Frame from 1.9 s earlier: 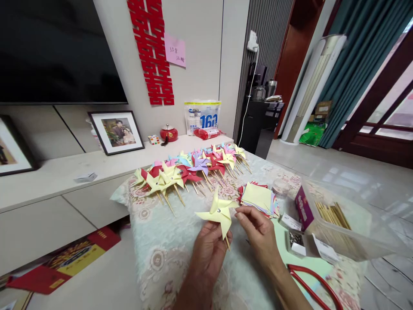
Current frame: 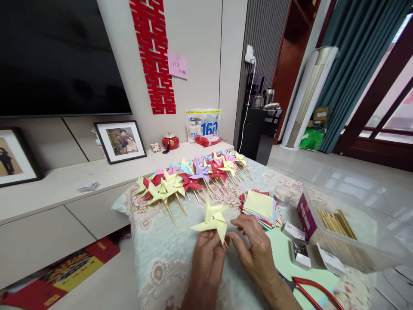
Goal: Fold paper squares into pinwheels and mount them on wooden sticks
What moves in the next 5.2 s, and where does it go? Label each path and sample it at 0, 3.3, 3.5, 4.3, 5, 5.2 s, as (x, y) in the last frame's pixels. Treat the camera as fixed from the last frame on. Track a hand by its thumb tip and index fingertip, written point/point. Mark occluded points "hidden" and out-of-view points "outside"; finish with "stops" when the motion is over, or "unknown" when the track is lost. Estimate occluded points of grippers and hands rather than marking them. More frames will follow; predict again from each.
yellow paper pinwheel on a wooden stick: (212, 220) (172, 185) stops
right hand: (233, 232)/(230, 227) (200, 274)/(205, 276) (249, 231)/(243, 235) (262, 216)/(260, 206) (263, 210)/(258, 206) (263, 208)/(257, 204)

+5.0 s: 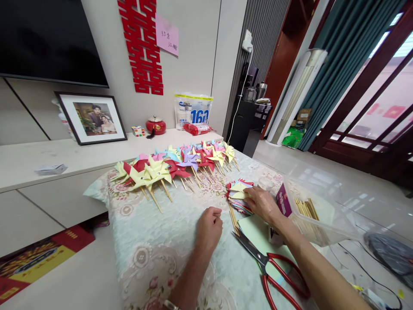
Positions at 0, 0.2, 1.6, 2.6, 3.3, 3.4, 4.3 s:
yellow paper square: (240, 189) (240, 189) (200, 225) (207, 235) stops
left hand: (219, 221)/(222, 213) (220, 220)/(221, 213) (193, 228)/(191, 220) (195, 243)/(201, 240) (198, 235)/(200, 229) stops
right hand: (248, 198)/(243, 194) (247, 196)/(242, 193) (210, 227)/(207, 218) (214, 245)/(207, 232) (214, 234)/(207, 227) (214, 232)/(208, 227) (216, 237)/(210, 228)

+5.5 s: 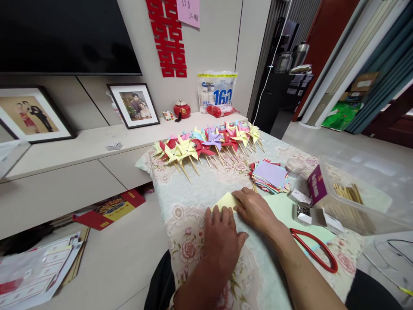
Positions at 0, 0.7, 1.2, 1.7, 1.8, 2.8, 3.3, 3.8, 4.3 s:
yellow paper square: (226, 203) (225, 204) (226, 204) (226, 190) (226, 191) (228, 200) (224, 199) (225, 192) (224, 194)
left hand: (244, 230)/(232, 209) (244, 232)/(236, 212) (220, 221)/(224, 212) (227, 197)/(224, 198) (227, 194)/(226, 199) (226, 199)/(221, 204) (224, 200)/(219, 202) (227, 201)/(224, 197) (226, 201)/(223, 201)
right hand: (239, 206)/(235, 202) (239, 205)/(233, 200) (236, 205)/(230, 188) (232, 195)/(233, 181) (232, 195)/(233, 181) (237, 192)/(233, 181) (232, 200)/(226, 200) (232, 198)/(231, 202) (229, 200)/(230, 203)

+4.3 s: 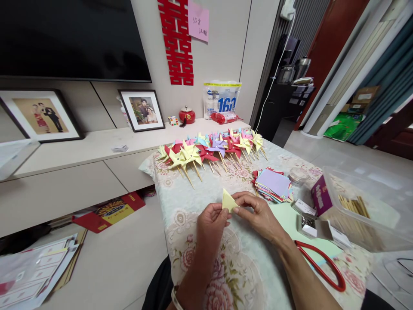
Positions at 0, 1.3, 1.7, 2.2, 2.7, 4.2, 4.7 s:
yellow paper square: (228, 201) (241, 212) (239, 213) (238, 215) (238, 214) (242, 286) (240, 293)
left hand: (230, 209)/(226, 209) (236, 216)/(234, 222) (234, 215)/(232, 219) (232, 214)/(231, 219) (232, 213)/(230, 217) (225, 298)/(223, 252) (228, 295)/(232, 295)
right hand: (233, 208)/(233, 211) (233, 208)/(232, 189) (233, 208)/(231, 190) (233, 206)/(232, 194) (233, 205)/(238, 209) outside/(235, 267) (288, 297)/(278, 278)

